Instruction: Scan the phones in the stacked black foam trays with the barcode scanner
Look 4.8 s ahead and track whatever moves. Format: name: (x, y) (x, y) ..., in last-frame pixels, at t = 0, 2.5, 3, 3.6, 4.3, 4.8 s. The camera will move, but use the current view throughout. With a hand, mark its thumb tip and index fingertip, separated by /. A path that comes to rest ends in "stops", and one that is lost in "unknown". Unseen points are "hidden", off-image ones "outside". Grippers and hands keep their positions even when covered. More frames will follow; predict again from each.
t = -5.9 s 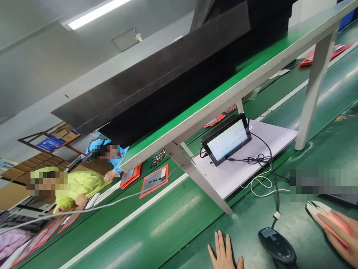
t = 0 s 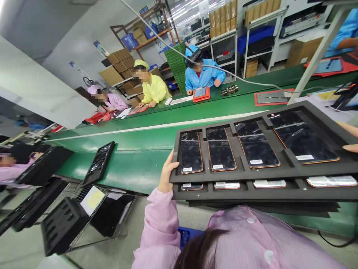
stack of black foam trays with phones: (260, 161) (246, 156) (242, 157) (237, 158) (237, 162) (228, 164)
dark handheld barcode scanner: hidden hidden outside outside (341, 120) (291, 137)
left hand: (179, 162)/(178, 148) (176, 146)/(177, 147) unknown

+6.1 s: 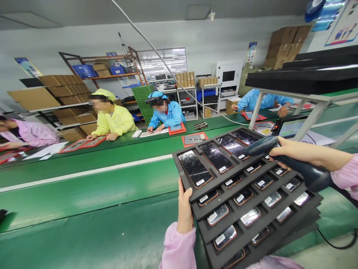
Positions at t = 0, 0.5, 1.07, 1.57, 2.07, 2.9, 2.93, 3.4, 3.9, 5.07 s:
stack of black foam trays with phones: (243, 198) (240, 199) (240, 190) (240, 186) (244, 185) (240, 198) (242, 197) (244, 199) (248, 197) (244, 196)
dark handheld barcode scanner: (285, 158) (268, 176) (243, 197) (249, 219) (254, 218) (302, 181) (305, 178) (310, 172) (321, 156) (323, 195)
left hand: (190, 186)/(181, 174) (191, 187)/(183, 173) (193, 187)/(183, 173) (193, 187)/(183, 173) (193, 187)/(183, 173) (191, 186)/(183, 173) (191, 186)/(183, 173) (191, 186)/(184, 176) (189, 186)/(184, 177) (192, 185)/(190, 180)
right hand: (268, 157)/(269, 149) (247, 169)/(247, 161) (222, 187)/(224, 177) (224, 211)/(226, 200) (233, 209)/(235, 201) (277, 173)/(277, 167) (279, 172)/(279, 166) (287, 165)/(287, 160) (300, 152)/(301, 148) (300, 190)/(285, 176)

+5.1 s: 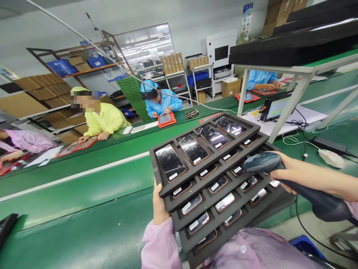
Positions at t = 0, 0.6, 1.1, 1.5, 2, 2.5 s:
stack of black foam trays with phones: (218, 185) (217, 180) (220, 180) (219, 179) (217, 178) (214, 180)
dark handheld barcode scanner: (291, 179) (269, 209) (236, 234) (236, 243) (241, 259) (273, 231)
left hand: (164, 181)/(164, 175) (164, 182)/(162, 170) stops
right hand: (269, 176)/(260, 162) (244, 201)/(240, 175) (209, 227)/(212, 192) (206, 235)/(214, 199) (215, 254)/(219, 211) (249, 226)/(249, 200)

